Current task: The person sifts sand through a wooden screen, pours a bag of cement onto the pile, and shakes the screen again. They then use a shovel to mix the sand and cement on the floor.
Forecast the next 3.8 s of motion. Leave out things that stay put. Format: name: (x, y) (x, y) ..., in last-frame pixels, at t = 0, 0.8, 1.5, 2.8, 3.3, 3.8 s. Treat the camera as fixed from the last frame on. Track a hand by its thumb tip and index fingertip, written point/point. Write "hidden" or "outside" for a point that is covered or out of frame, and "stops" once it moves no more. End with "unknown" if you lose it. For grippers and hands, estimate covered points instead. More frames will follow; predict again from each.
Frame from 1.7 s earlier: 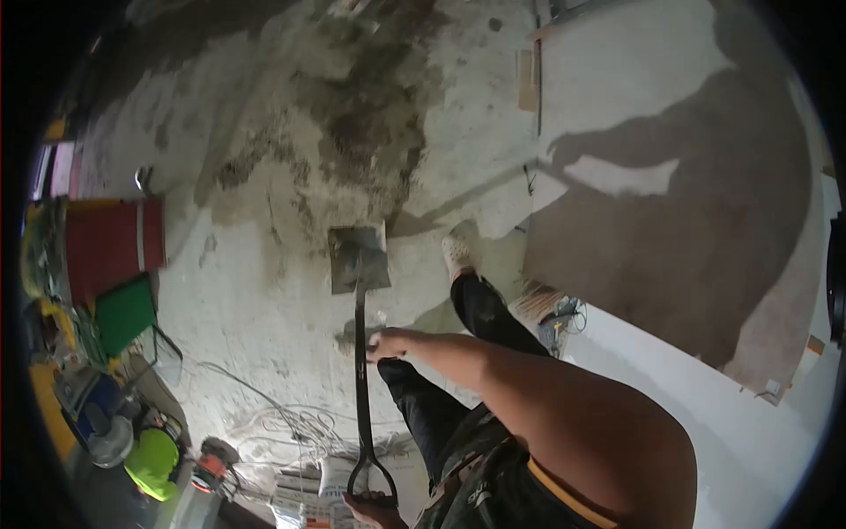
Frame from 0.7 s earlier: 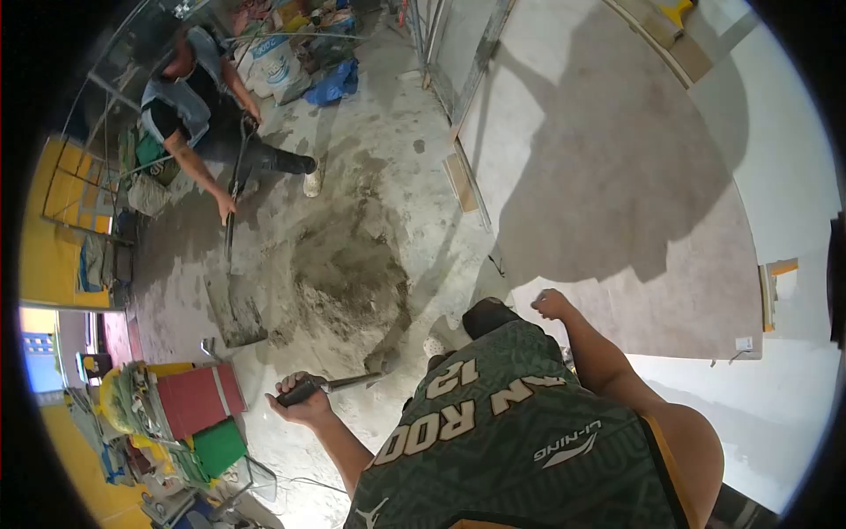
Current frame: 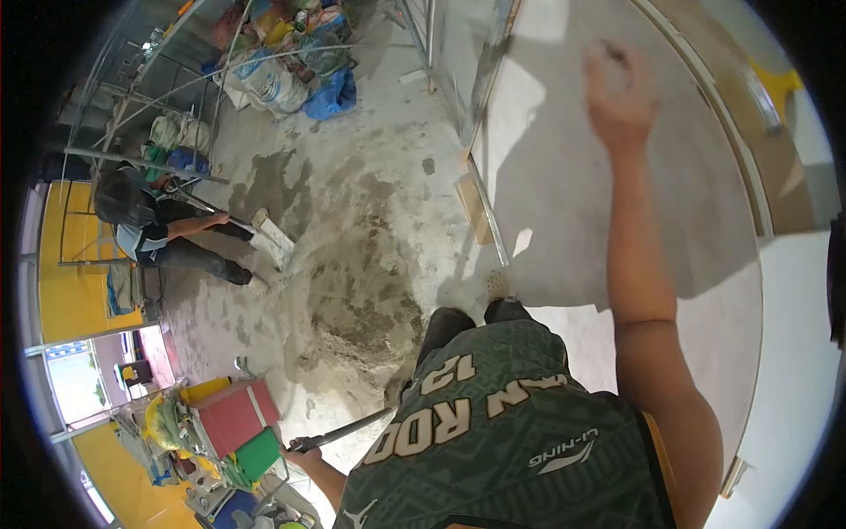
metal shovel with black D-handle: (354, 426) (270, 395) (263, 390) (287, 397) (302, 388) (300, 387)
left hand: (277, 440)/(288, 441) (245, 386)/(256, 388) (241, 371)/(251, 374) (248, 390)/(259, 391) (243, 391)/(248, 390) (249, 387)/(259, 387)
right hand: (589, 48)/(603, 37) (581, 4)/outside outside outside (571, 1)/outside outside

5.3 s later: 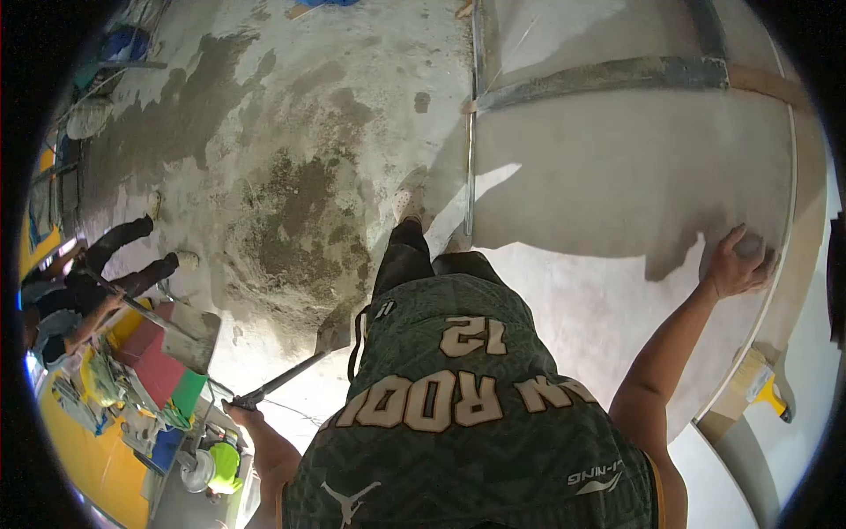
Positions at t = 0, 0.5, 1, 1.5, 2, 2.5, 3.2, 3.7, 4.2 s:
metal shovel with black D-handle: (296, 370) (297, 381) (301, 387) (313, 384) (321, 412) (331, 435) (367, 451) (373, 528) (402, 422)
left hand: (221, 394)/(230, 393) (230, 418)/(239, 419) (239, 428)/(248, 427) (252, 424)/(259, 419) (283, 458)/(294, 457) (312, 477)/(319, 474) (343, 478)/(352, 477) outside (430, 492)/(437, 488)
right hand: (743, 221)/(762, 235) (741, 227)/(760, 241) (742, 228)/(763, 243) (690, 180)/(715, 176) (513, 211)/(517, 201) (495, 206)/(497, 201) (461, 298)/(461, 289) (367, 396)/(378, 384) (397, 401)/(400, 401)

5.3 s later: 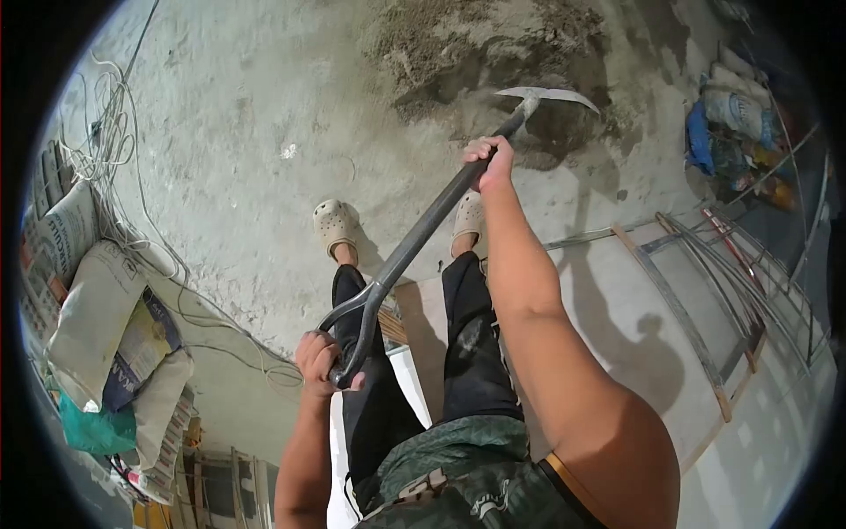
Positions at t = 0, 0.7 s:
metal shovel with black D-handle: (443, 209) (293, 257)
left hand: (366, 365)/(336, 350) (199, 447)/(223, 457)
right hand: (489, 133)/(493, 143) (280, 251)/(278, 258)

